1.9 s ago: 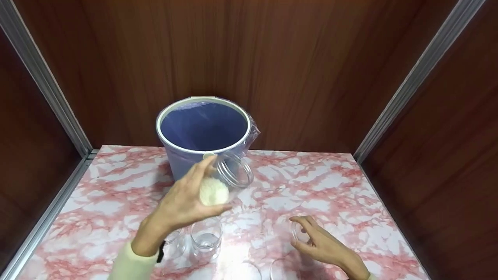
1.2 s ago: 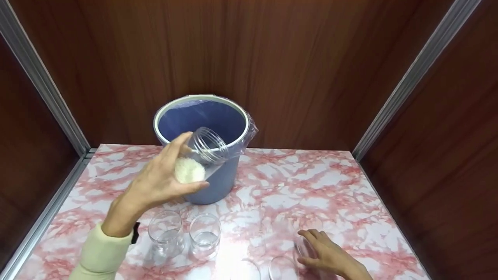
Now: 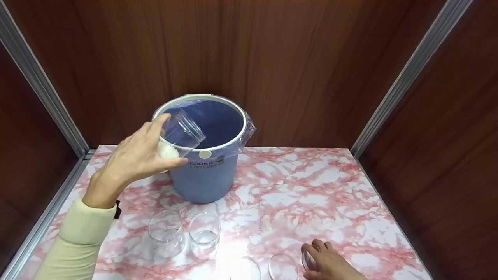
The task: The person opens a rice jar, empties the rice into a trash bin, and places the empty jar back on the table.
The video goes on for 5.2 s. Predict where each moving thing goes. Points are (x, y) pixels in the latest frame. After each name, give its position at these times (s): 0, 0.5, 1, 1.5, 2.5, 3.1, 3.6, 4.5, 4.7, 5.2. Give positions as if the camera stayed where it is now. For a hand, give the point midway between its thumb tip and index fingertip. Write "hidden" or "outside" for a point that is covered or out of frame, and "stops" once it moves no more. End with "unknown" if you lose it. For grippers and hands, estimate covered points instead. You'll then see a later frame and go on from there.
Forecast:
clear plastic rice jar: (177, 137) (175, 133) (177, 130) (178, 129) (181, 128) (183, 128) stops
left hand: (183, 137) (180, 133) (183, 130) (184, 130) (188, 128) (189, 128) stops

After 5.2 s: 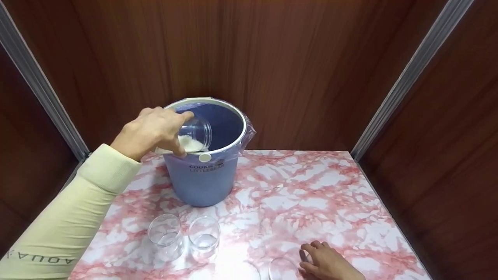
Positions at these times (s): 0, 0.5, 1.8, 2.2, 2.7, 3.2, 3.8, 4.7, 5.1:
left hand: (192, 135) (191, 134) (192, 135) (192, 133) (198, 126) (206, 130) (207, 134) (201, 131) (198, 128)

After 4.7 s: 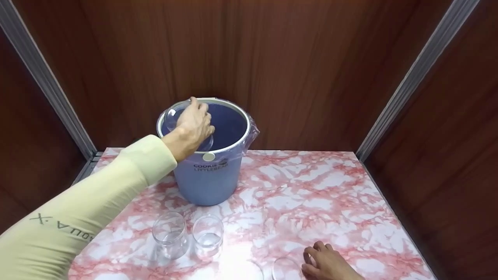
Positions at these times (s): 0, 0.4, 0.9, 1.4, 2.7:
clear plastic rice jar: (187, 126) (188, 126) (194, 125) (185, 129) (127, 216)
clear plastic jar lid: (311, 261) (311, 260) (313, 250) (312, 239) (306, 232)
left hand: (205, 131) (202, 127) (201, 124) (190, 128) (129, 211)
right hand: (307, 261) (308, 260) (309, 247) (306, 236) (299, 227)

